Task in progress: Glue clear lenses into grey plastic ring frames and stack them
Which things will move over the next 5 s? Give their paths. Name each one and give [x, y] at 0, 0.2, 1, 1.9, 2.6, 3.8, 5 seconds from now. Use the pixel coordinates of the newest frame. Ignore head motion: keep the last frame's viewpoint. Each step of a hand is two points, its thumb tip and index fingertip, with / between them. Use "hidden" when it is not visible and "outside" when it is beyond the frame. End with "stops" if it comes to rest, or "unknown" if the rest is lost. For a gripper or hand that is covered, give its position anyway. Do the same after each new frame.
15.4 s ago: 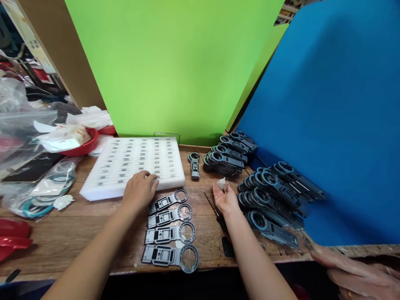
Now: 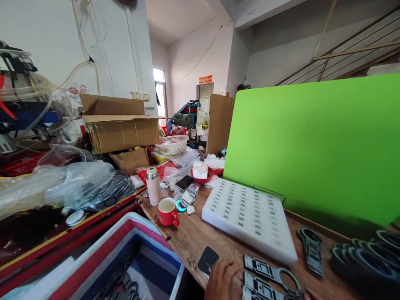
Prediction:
thin silver ring insert: hidden hidden hidden [280, 244] outside outside hidden
left hand: [241, 291]/[239, 269] [242, 289]/[240, 271] outside/[275, 281] [268, 295]/[270, 285] outside outside [271, 274]/[272, 270]

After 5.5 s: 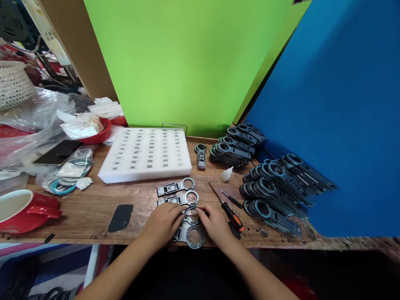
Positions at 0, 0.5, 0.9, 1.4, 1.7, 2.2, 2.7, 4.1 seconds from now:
thin silver ring insert: hidden hidden hidden hidden hidden [179, 145] [194, 235] [195, 236]
left hand: [184, 215]/[187, 210] [182, 222]/[188, 216] [186, 234]/[192, 219] [170, 219]/[175, 205] [161, 218]/[162, 204] [161, 219]/[163, 207] [181, 241]/[185, 234] [170, 243]/[185, 229]
right hand: [198, 209]/[196, 211] [199, 210]/[195, 211] [206, 229]/[195, 218] [187, 166]/[182, 164] [175, 142]/[177, 140] [182, 145]/[179, 144] [197, 224]/[194, 227] [212, 225]/[208, 216]

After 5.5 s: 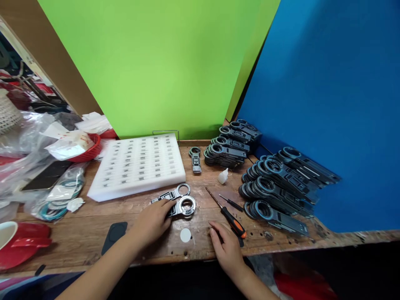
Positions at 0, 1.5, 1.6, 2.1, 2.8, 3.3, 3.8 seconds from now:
grey plastic ring frame: [176, 208] [186, 198] [187, 196] [195, 152] [195, 155] [198, 155] hidden
thin silver ring insert: [187, 205] [191, 187] [193, 179] [194, 142] [192, 144] [193, 144] hidden
left hand: [167, 217]/[177, 203] [186, 215]/[187, 191] [186, 200]/[185, 185] [197, 151]/[199, 150] [197, 155]/[198, 151] [201, 151]/[200, 148] unknown
right hand: [213, 230]/[208, 223] [184, 205]/[185, 195] [190, 194]/[187, 188] [198, 153]/[193, 152] [206, 153]/[197, 155] [210, 158]/[203, 159] [201, 181]/[200, 177]

